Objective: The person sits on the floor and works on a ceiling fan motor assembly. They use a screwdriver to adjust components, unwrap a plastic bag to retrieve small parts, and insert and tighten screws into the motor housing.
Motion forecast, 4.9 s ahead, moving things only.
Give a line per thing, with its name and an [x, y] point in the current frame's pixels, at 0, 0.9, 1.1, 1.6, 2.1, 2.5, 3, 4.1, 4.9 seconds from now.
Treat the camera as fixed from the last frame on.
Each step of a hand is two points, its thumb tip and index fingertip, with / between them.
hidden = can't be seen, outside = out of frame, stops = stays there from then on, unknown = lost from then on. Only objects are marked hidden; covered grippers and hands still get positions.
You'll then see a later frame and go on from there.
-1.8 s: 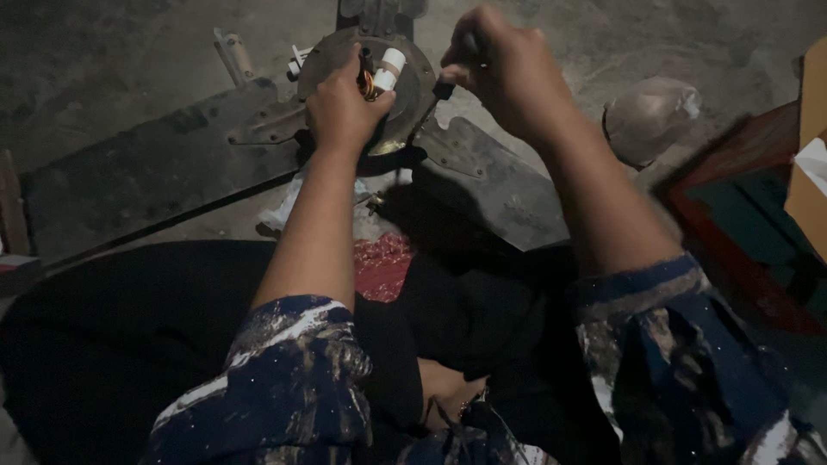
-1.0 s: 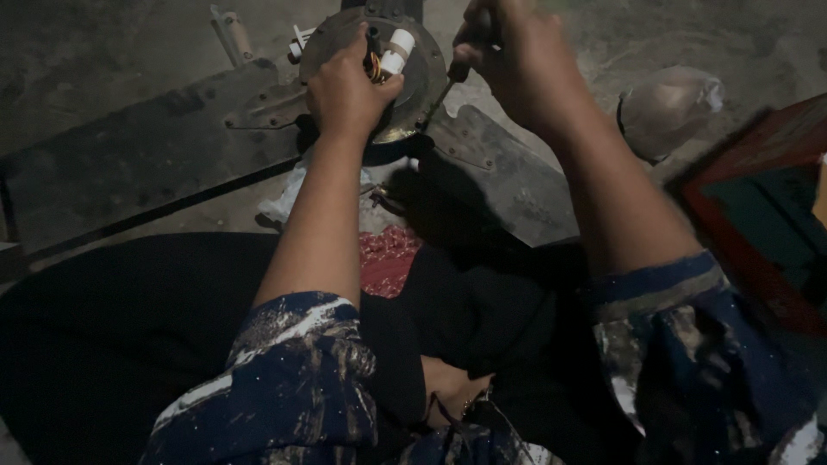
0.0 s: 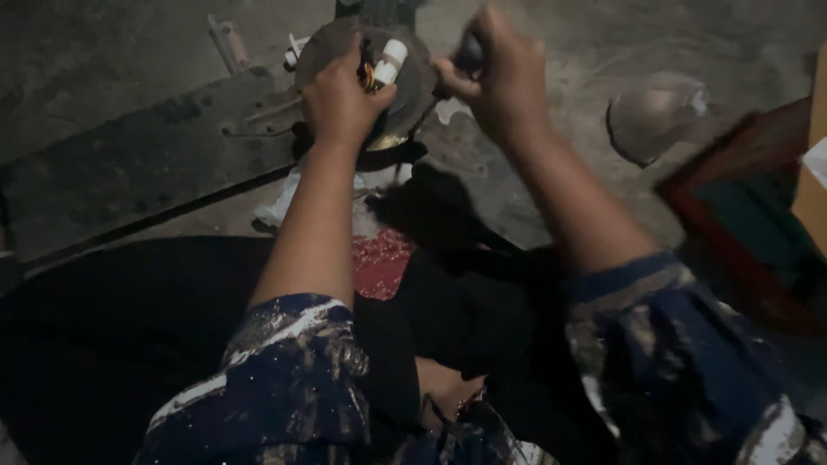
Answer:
black-handled screwdriver: [442, 88] [432, 74] [430, 78] [433, 84] [436, 90] [452, 83] [460, 83] [456, 88] hidden
left hand: [392, 90]/[356, 33] [387, 92]/[356, 35] [389, 89]/[357, 37] [374, 79]/[362, 46] [391, 94]/[360, 38] stops
right hand: [432, 60]/[466, 45] [410, 62]/[442, 49] [398, 58]/[419, 15] [358, 100]/[355, 45] [420, 70]/[409, 13] [431, 60]/[442, 11] [463, 66]/[464, 16] [433, 77]/[445, 37] [445, 56]/[441, 6]

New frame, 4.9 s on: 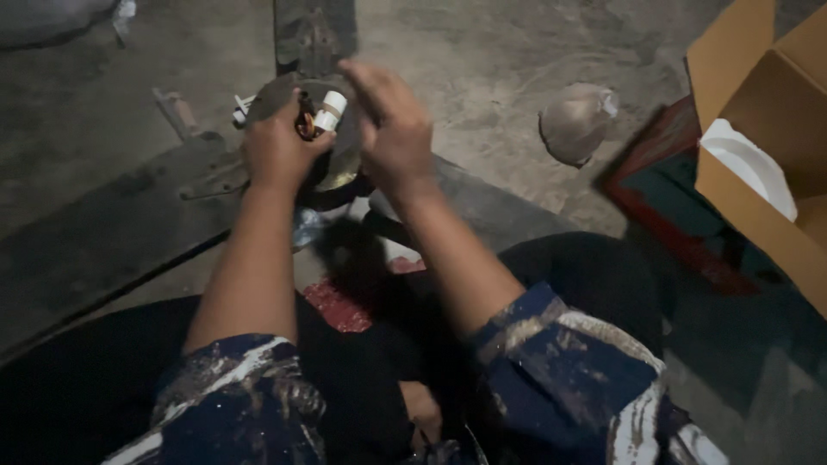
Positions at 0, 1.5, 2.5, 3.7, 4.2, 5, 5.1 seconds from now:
black-handled screwdriver: hidden [403, 116] [378, 127] [389, 124] [381, 127] [368, 133] [367, 134]
right hand: [359, 101]/[343, 59] [406, 99]/[405, 53] [388, 105]/[365, 73] [391, 102]/[381, 62] [339, 147]/[328, 83] [367, 122]/[324, 82] [353, 118]/[339, 71]

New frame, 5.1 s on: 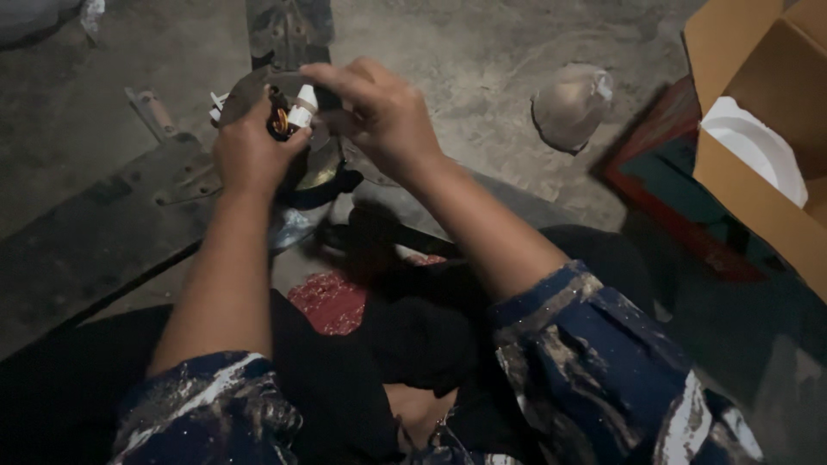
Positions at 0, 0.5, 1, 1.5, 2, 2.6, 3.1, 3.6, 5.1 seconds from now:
black-handled screwdriver: [336, 132] [327, 119] [314, 122] [326, 119] [318, 126] [326, 146] [319, 128] [330, 132] [345, 122]
right hand: [321, 116]/[301, 67] [318, 115]/[319, 67] [319, 132]/[321, 73] [322, 108]/[315, 55] [321, 121]/[294, 63] [311, 126]/[301, 81] [303, 122]/[292, 63] [312, 123]/[299, 52] [334, 80]/[360, 82]

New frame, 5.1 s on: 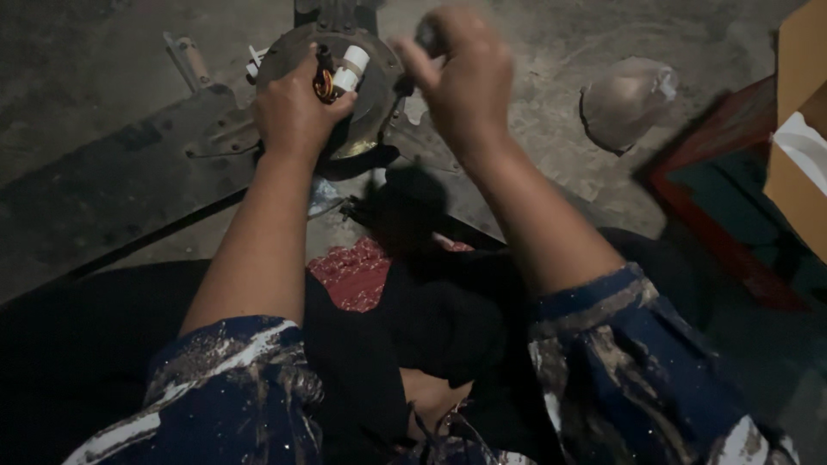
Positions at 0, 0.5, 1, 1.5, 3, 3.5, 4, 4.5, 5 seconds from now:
black-handled screwdriver: [404, 85] [369, 93] [461, 91] [549, 105] [539, 147] stops
small clear plastic bag: [323, 196] [323, 196] [323, 196] [323, 196] [323, 196] [323, 196] [303, 190] [352, 102] [379, 82]
left hand: [351, 100]/[310, 48] [354, 95]/[314, 45] [352, 107]/[311, 44] [362, 162]/[328, 108] [362, 182]/[361, 182] [284, 145]/[266, 124] [274, 164]/[256, 150] [332, 179]/[327, 166] [366, 132]/[367, 130]
right hand: [396, 38]/[422, 44] [365, 91]/[363, 51] [504, 49]/[517, 44] [582, 102]/[579, 99] [428, 122]/[431, 108] [388, 148]/[384, 133] [356, 189]/[345, 164] [393, 140]/[386, 137] [392, 130]/[385, 130]

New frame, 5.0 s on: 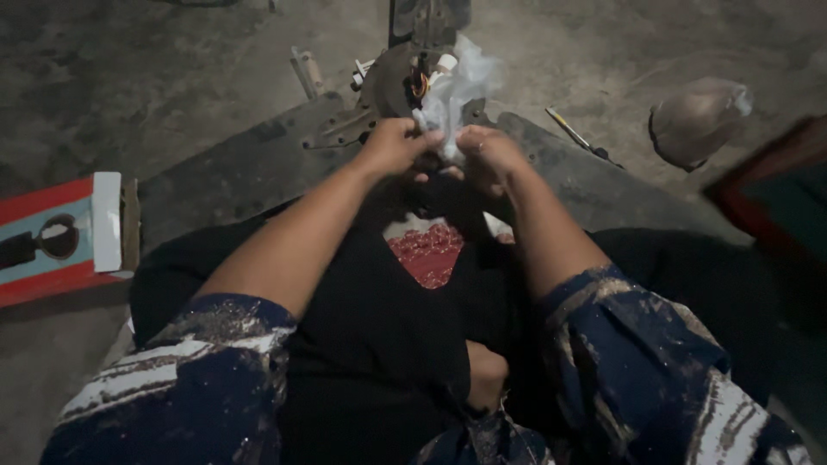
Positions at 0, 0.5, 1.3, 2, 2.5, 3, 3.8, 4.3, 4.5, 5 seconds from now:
small clear plastic bag: [455, 97] [442, 113] [430, 103] [418, 134] [446, 153] [439, 156] [315, 116] [167, 62] [121, 119] [121, 119]
bunch of small screws and fittings: hidden hidden hidden hidden hidden hidden [443, 201] [444, 195] [436, 195] [403, 187]
left hand: [441, 136]/[441, 136] [402, 122]/[410, 131] [380, 95]/[385, 107] [372, 101]/[374, 108] [395, 106]/[384, 114] [385, 80]/[368, 108] [238, 93]/[247, 111] [190, 99]/[207, 99] [293, 88]/[297, 87] [404, 175]/[407, 178]
right hand: [462, 137]/[456, 138] [501, 100]/[505, 78] [517, 66]/[489, 74] [453, 162]/[450, 134] [445, 138]/[419, 132] [441, 150]/[412, 145] [442, 180]/[430, 183] [453, 179]/[442, 182] [446, 178]/[433, 183] [420, 168]/[394, 175]

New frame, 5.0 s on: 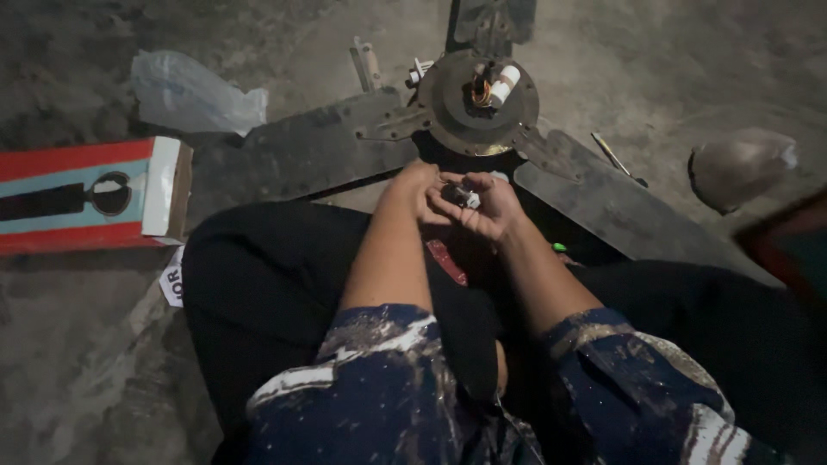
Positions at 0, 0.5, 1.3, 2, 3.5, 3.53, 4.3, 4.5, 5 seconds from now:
bunch of small screws and fittings: [465, 198] [454, 208] [429, 221] [421, 217] stops
black rubber bushing: hidden [432, 196] hidden hidden [426, 208] [426, 208] [443, 198] [449, 181] [468, 168]
thin metal bolt: hidden [469, 186] [473, 186] hidden [402, 157] [402, 158] [400, 120] [414, 133] [431, 173]
left hand: [441, 174]/[443, 176] [426, 173]/[436, 179] [402, 175]/[425, 186] [397, 162]/[400, 170] [398, 168]/[391, 157] [399, 165]/[391, 155] [401, 130]/[392, 116] [413, 139]/[410, 131] [423, 161]/[417, 163]
right hand: [467, 172]/[438, 175] [477, 159]/[447, 161] [488, 154]/[450, 165] [470, 181]/[457, 180] [445, 215]/[447, 203] [443, 217]/[447, 205] [445, 208]/[444, 195] [458, 187]/[450, 184] [470, 177]/[463, 170]

